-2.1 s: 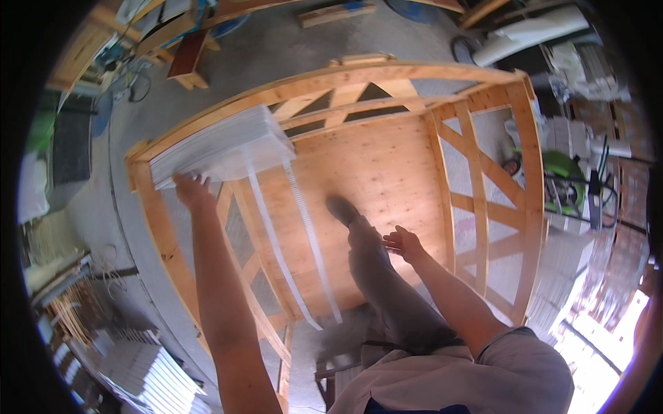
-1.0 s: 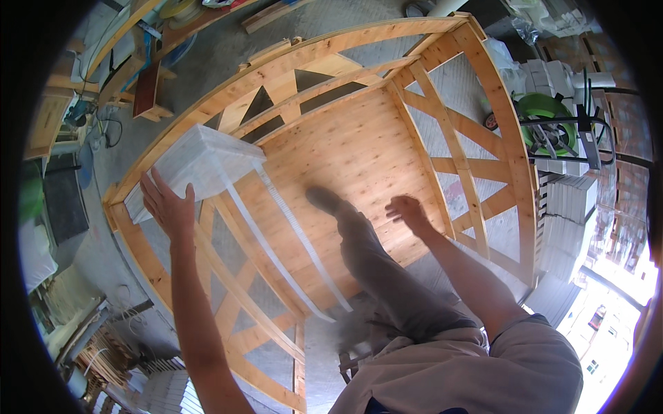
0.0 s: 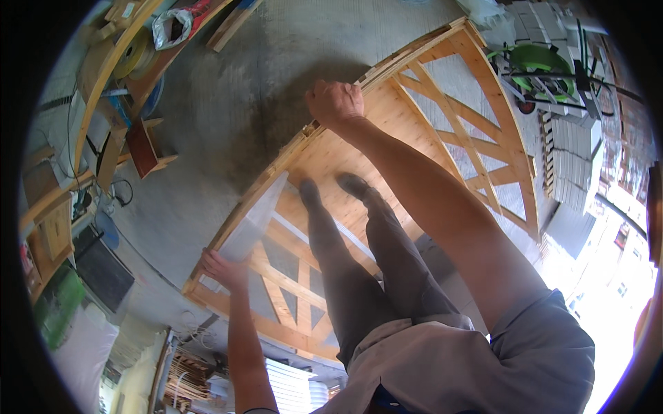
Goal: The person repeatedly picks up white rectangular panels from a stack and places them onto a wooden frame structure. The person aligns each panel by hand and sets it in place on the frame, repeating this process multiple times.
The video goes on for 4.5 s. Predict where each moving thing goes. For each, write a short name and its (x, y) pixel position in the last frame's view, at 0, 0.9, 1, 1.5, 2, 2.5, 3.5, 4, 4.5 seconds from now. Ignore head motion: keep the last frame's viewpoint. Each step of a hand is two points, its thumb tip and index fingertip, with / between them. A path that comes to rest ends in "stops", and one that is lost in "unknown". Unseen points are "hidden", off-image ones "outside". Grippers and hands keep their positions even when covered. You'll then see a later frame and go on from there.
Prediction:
right hand: (311, 94)/(319, 99) (314, 92)/(321, 92) (314, 93)/(321, 93) (315, 93)/(320, 93) (318, 95)/(318, 96) (311, 93)/(318, 95) (314, 93)/(320, 94) (310, 91)/(317, 92) (331, 207)/(329, 202)

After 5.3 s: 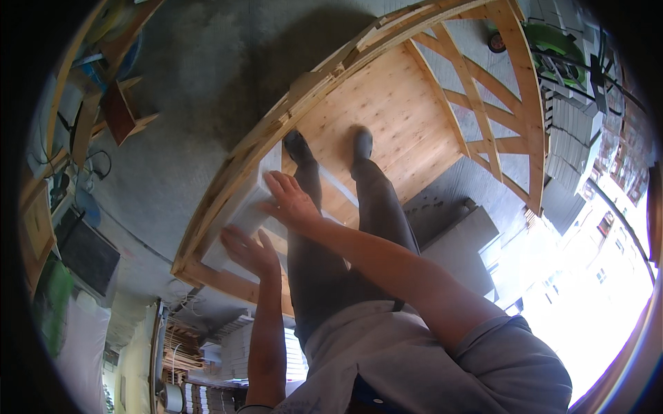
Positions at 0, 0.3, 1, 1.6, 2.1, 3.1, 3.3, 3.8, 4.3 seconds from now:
stack of white rectangular panels: (245, 212) (258, 206) (275, 194) (271, 201) (267, 196) (269, 198) (269, 199) (269, 202) (270, 196)
left hand: (258, 230)/(231, 226) (269, 243)/(246, 234) (268, 234)/(261, 210) (246, 224)/(237, 209) (214, 230)/(205, 235) (217, 237)/(209, 239) (221, 237)/(211, 240) (235, 250)/(232, 223) (248, 258)/(241, 238)
right hand: (263, 208)/(269, 174) (278, 219)/(282, 184) (297, 230)/(299, 197) (276, 207)/(273, 176) (249, 188)/(247, 181) (255, 192)/(252, 185) (260, 190)/(255, 184) (307, 206)/(314, 206) (288, 194)/(300, 208)

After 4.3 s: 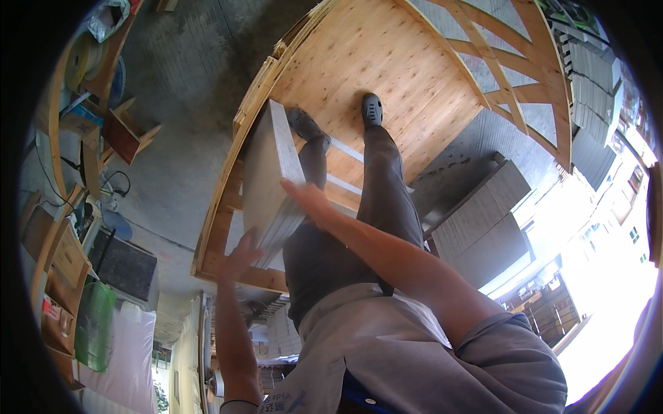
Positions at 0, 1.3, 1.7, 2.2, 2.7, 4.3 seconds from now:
stack of white rectangular panels: (271, 184) (270, 190) (269, 188) (267, 186) (265, 184) (243, 194)
left hand: (262, 248)/(255, 229) (246, 253)/(251, 246) (250, 252)/(251, 244) (243, 249)/(253, 241) (241, 249)/(252, 244) (214, 240)/(224, 233)
right hand: (285, 181)/(305, 190) (281, 192)/(294, 195) (279, 190)/(292, 193) (278, 183)/(291, 191) (277, 185)/(290, 192) (247, 155)/(253, 172)

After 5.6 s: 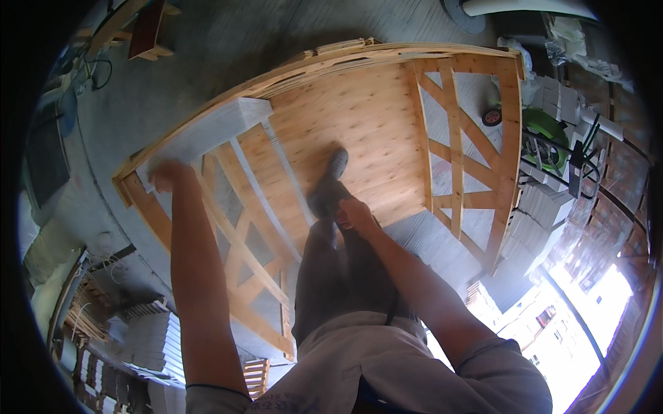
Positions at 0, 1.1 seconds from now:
left hand: (168, 161)/(162, 175) (301, 293)/(304, 294)
right hand: (342, 201)/(340, 208) (369, 264)/(365, 263)

